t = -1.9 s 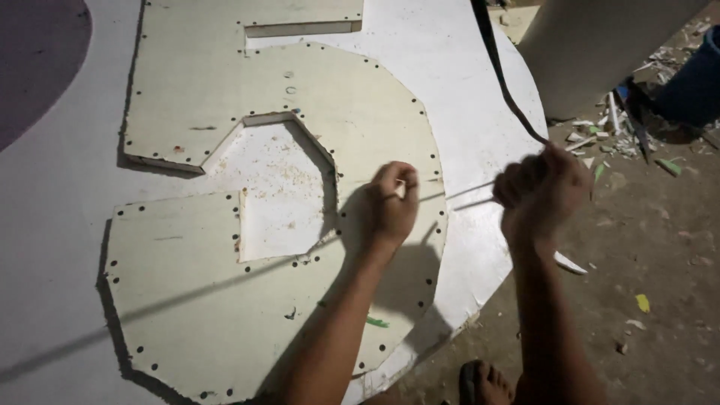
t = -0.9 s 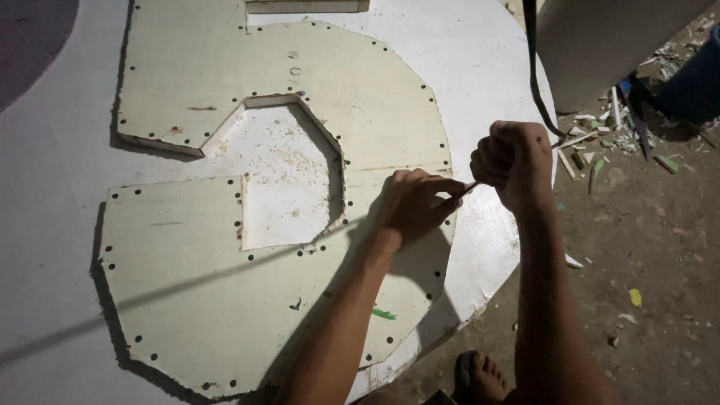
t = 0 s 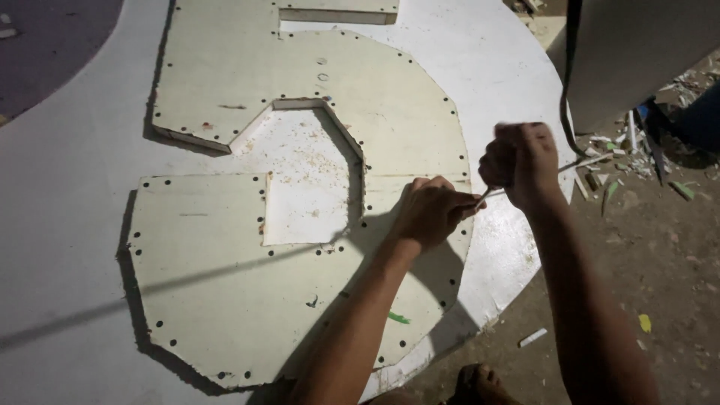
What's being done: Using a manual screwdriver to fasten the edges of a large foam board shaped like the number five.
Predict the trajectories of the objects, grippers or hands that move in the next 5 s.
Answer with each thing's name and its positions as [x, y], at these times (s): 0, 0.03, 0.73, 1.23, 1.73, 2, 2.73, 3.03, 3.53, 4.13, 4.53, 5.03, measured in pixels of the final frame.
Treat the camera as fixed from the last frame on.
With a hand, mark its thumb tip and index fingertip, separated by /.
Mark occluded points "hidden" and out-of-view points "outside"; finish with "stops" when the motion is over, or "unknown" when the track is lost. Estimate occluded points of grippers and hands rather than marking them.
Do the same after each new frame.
screwdriver with red translucent handle: [491, 188] [492, 188] [493, 188] [480, 191] [504, 189] [487, 194] [494, 193] [487, 195] [515, 209] [510, 197] [490, 184] [474, 194]
left hand: [471, 208]/[467, 213] [472, 209]/[466, 214] [472, 217]/[475, 208] [460, 195]/[476, 197] [459, 197]/[474, 200] [460, 193]/[474, 196] [462, 196]/[475, 200] [456, 193]/[472, 187] [462, 200]/[469, 195] [522, 150]/[515, 142] [502, 143]/[496, 178] [491, 146]/[479, 174]
right hand: [498, 129]/[521, 160] [501, 129]/[523, 160] [496, 180]/[499, 174] [515, 186]/[527, 188] [503, 201]/[528, 189] [524, 183]/[527, 180] [506, 190]/[528, 189] [501, 194]/[519, 193] [526, 222]/[515, 204] [507, 221]/[529, 124] [559, 182]/[586, 124] [632, 186]/[613, 165]

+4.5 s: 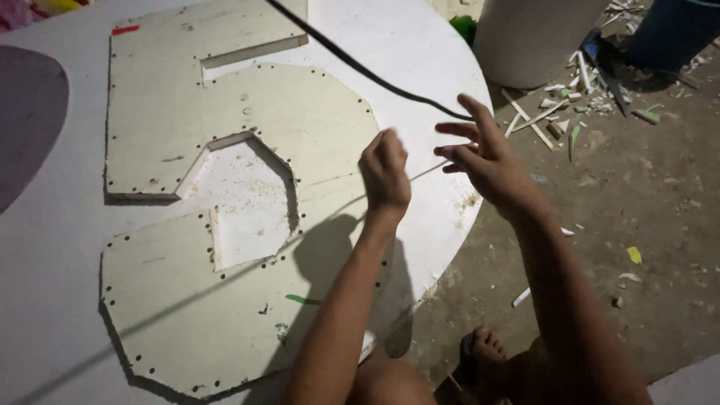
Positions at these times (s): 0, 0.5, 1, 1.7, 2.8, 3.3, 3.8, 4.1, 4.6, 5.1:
screwdriver with red translucent handle: [396, 169] [389, 180] [397, 175] [398, 145] [388, 138] [392, 147] [390, 146] [377, 145] stops
left hand: [392, 131]/[402, 161] [391, 135]/[388, 162] [400, 133]/[386, 158] [399, 99]/[402, 118] [392, 88]/[392, 115] [383, 89]/[390, 116] [396, 105]/[394, 128] [375, 108]/[376, 108] [376, 108]/[384, 107] [381, 106]/[384, 104]
right hand: [445, 153]/[456, 96] [501, 141]/[487, 126] [555, 150]/[540, 137] [490, 246]/[490, 232] [377, 208]/[399, 205] [382, 212]/[399, 203] [379, 221]/[399, 211] stops

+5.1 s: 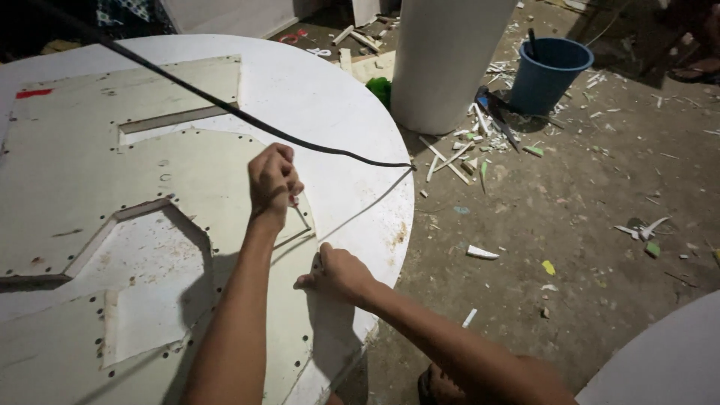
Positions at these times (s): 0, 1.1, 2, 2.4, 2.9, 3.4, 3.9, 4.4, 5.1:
screwdriver with red translucent handle: [294, 201] [288, 193] [283, 194] [302, 193] [300, 194] [298, 196] [303, 199] [307, 202] [302, 189]
left hand: [287, 162]/[291, 161] [272, 158]/[277, 155] [268, 159]/[273, 155] [305, 153]/[312, 156] [281, 139]/[286, 148] [288, 140]/[299, 164] [286, 134]/[294, 153] [275, 144]/[294, 165] [295, 139]/[292, 166]

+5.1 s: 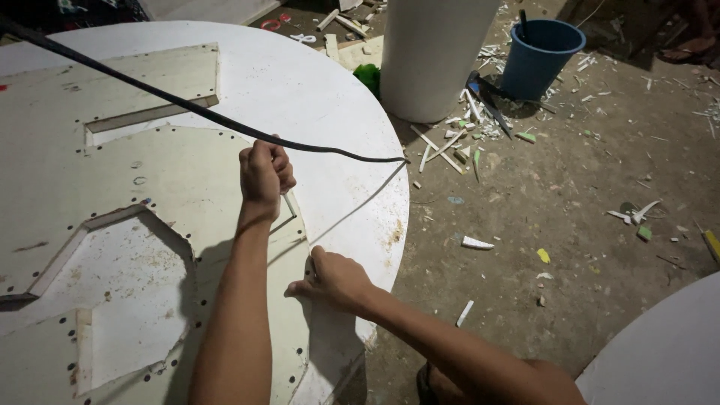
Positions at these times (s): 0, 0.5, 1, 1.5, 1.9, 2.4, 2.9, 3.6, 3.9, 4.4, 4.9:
screwdriver with red translucent handle: [283, 192] [287, 198] [290, 204] [271, 182] [257, 157] [252, 163] [254, 170] [265, 172] [263, 172] [261, 170] [271, 167]
left hand: [273, 138]/[272, 168] [273, 124]/[291, 158] [263, 138]/[281, 162] [249, 129]/[252, 159] [211, 119]/[239, 142] [203, 134]/[229, 151] [209, 131]/[233, 157] [228, 134]/[248, 165] [228, 133]/[245, 163] [221, 135]/[242, 161] [241, 131]/[259, 149]
right hand: [289, 285]/[314, 269] [292, 284]/[315, 267] [289, 285]/[314, 271] [288, 284]/[314, 268] [289, 283]/[314, 267] [299, 286]/[318, 268] [293, 324]/[320, 309] [289, 331]/[313, 305] stops

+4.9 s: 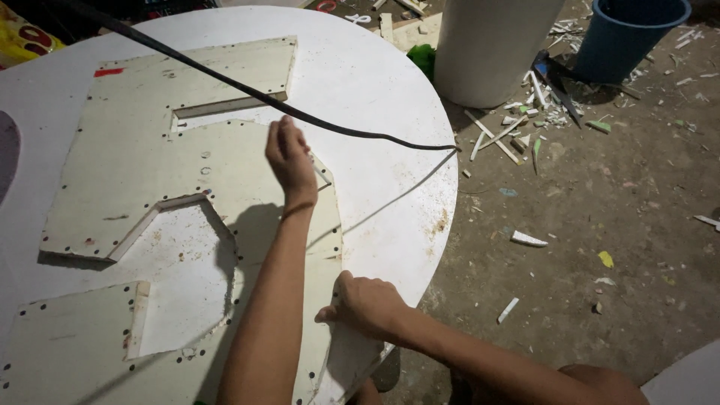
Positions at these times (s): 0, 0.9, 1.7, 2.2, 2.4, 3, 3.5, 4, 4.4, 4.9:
screwdriver with red translucent handle: [309, 161] hidden [317, 160] [285, 138] [289, 144] [315, 151] [324, 146] [317, 141] [313, 143] [313, 148]
left hand: [283, 124]/[299, 142] [344, 109]/[339, 131] [298, 116]/[300, 142] [246, 99]/[256, 113] [250, 101]/[266, 122] [297, 100]/[309, 124] [326, 103]/[321, 128] [281, 89]/[308, 122] [272, 103]/[292, 133] [285, 109]/[307, 137]
right hand: [318, 318]/[343, 297] [323, 310]/[343, 297] [316, 316]/[344, 296] [318, 314]/[347, 290] [318, 314]/[346, 293] [315, 317]/[341, 298] [312, 316]/[338, 298] [313, 316]/[342, 299] [317, 316]/[345, 299] [353, 204]/[341, 195]

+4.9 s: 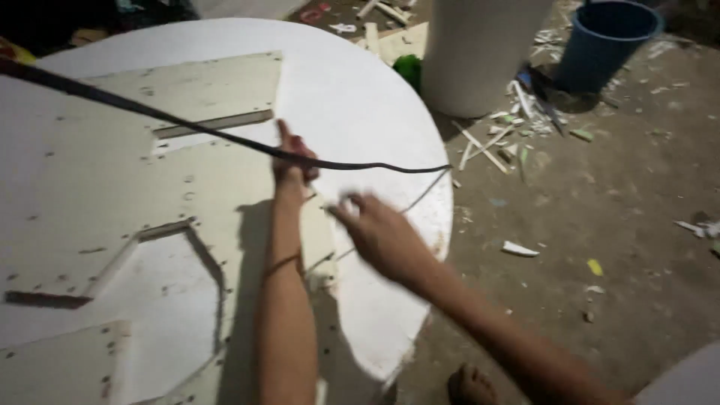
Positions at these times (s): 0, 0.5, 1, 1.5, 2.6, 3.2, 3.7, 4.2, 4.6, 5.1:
screwdriver with red translucent handle: [304, 160] [297, 152] [313, 153] [313, 155] [306, 153] [312, 148] [320, 150] [308, 147] stops
left hand: [273, 120]/[297, 148] [286, 151]/[312, 158] [319, 174]/[323, 166] [318, 174]/[323, 166] [311, 173]/[319, 168] [286, 168]/[294, 157] [301, 175]/[307, 162] [311, 172]/[316, 162] [313, 171]/[315, 162] [318, 170]/[318, 160]
right hand: [349, 223]/[335, 214] [293, 136]/[292, 138] [302, 144]/[309, 143] [307, 146]/[307, 142] [298, 139]/[316, 135] [300, 130]/[313, 129] [312, 127]/[340, 136] [301, 144]/[291, 132] [309, 140]/[297, 137] [307, 141]/[296, 138]

